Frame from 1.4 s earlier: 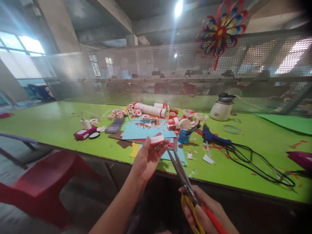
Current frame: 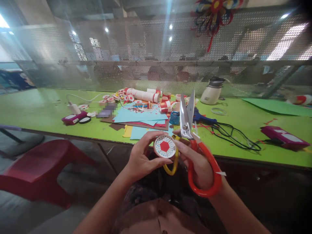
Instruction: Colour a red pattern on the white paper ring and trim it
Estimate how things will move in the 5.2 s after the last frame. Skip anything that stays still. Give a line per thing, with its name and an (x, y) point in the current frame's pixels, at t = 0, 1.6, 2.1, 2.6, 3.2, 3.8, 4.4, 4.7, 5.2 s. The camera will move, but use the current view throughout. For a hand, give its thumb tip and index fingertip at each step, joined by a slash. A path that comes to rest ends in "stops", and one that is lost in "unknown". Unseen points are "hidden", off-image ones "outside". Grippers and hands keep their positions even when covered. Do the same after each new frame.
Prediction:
white and red paper ring: (165, 147) (136, 127) (135, 128) (139, 133) (143, 131) (142, 133) (143, 136) (143, 139) (141, 139)
scissors with red and yellow handles: (190, 144) (170, 179) (171, 179) (171, 181) (172, 182) (171, 180) (171, 184) (172, 186) (172, 189)
left hand: (170, 162)/(163, 134) (127, 127)/(139, 118) (126, 126)/(139, 118) (137, 139)/(135, 118) (133, 131)/(136, 119) (136, 133)/(139, 124) (138, 140)/(141, 125) (137, 146)/(140, 126) (137, 145)/(139, 128)
right hand: (177, 141)/(174, 131) (170, 198)/(162, 177) (170, 198)/(164, 179) (171, 199)/(165, 178) (168, 192)/(162, 178) (167, 187)/(161, 178) (167, 198)/(164, 178) (168, 204)/(166, 179) (166, 204)/(166, 180)

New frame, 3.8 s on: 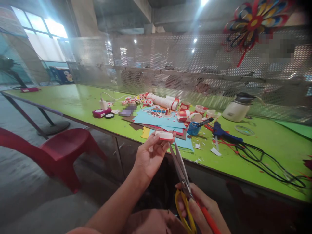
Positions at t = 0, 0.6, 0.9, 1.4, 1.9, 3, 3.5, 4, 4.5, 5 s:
white and red paper ring: (164, 136) (169, 139) (170, 142) (169, 141) (170, 141) (171, 142) (172, 142) (171, 142) (172, 143) (174, 146)
scissors with red and yellow handles: (188, 191) (190, 195) (190, 198) (190, 201) stops
left hand: (160, 135)/(162, 127) (165, 142)/(167, 128) (165, 147)/(166, 130) (166, 146)/(166, 131) (168, 146)/(168, 128) (168, 149)/(170, 129) (169, 147)/(169, 127) (170, 149)/(170, 129) (169, 149)/(170, 130) (171, 152)/(172, 131)
right hand: (185, 198)/(176, 187) (186, 209)/(181, 187) (185, 215)/(183, 189) (183, 216)/(182, 190) (182, 212)/(182, 190) stops

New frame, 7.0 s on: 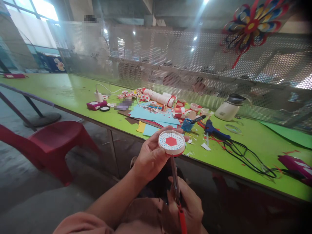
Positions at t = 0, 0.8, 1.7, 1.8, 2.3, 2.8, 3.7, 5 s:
white and red paper ring: (172, 143) (169, 139) (168, 138) stops
left hand: (167, 149)/(172, 128) (165, 144)/(167, 121) (164, 144)/(167, 123) (164, 143)/(167, 123) (165, 145)/(168, 125) (164, 144)/(168, 125) (163, 142)/(162, 122) (161, 139)/(166, 121)

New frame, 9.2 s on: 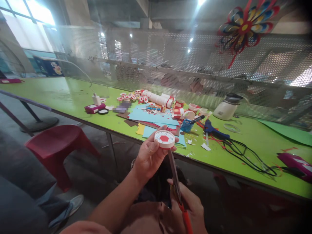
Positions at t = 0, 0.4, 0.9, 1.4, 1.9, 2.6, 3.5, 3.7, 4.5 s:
white and red paper ring: (164, 139) (165, 139) (166, 139) (166, 139) (166, 139) (165, 140) (164, 138) (162, 135) (169, 144)
scissors with red and yellow handles: (178, 194) (179, 194) (179, 193) (179, 194) (179, 193) (178, 195) (180, 192) (179, 192) (187, 195)
left hand: (160, 140)/(164, 124) (161, 140)/(165, 124) (161, 140)/(166, 124) (161, 139)/(166, 124) (161, 139)/(166, 125) (160, 139)/(165, 125) (158, 138)/(165, 127) (156, 137)/(161, 128) (170, 155)/(171, 134)
right hand: (172, 193)/(167, 183) (172, 193)/(167, 184) (174, 192)/(168, 183) (174, 193)/(168, 183) (173, 193)/(167, 184) (174, 194)/(167, 184) (174, 192)/(167, 184) (173, 196)/(166, 186) (181, 194)/(175, 183)

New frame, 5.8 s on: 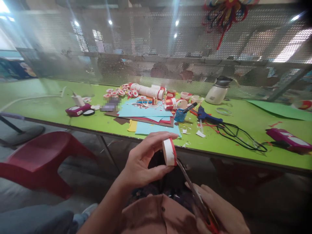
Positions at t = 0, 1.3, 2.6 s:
white and red paper ring: (169, 153) (168, 148) (168, 145)
scissors with red and yellow handles: (198, 201) (200, 195) (197, 192)
left hand: (172, 168)/(172, 136) (171, 165)/(169, 133) (171, 162)/(167, 131)
right hand: (198, 207)/(187, 187) (199, 204)/(190, 182) (193, 200)/(183, 185)

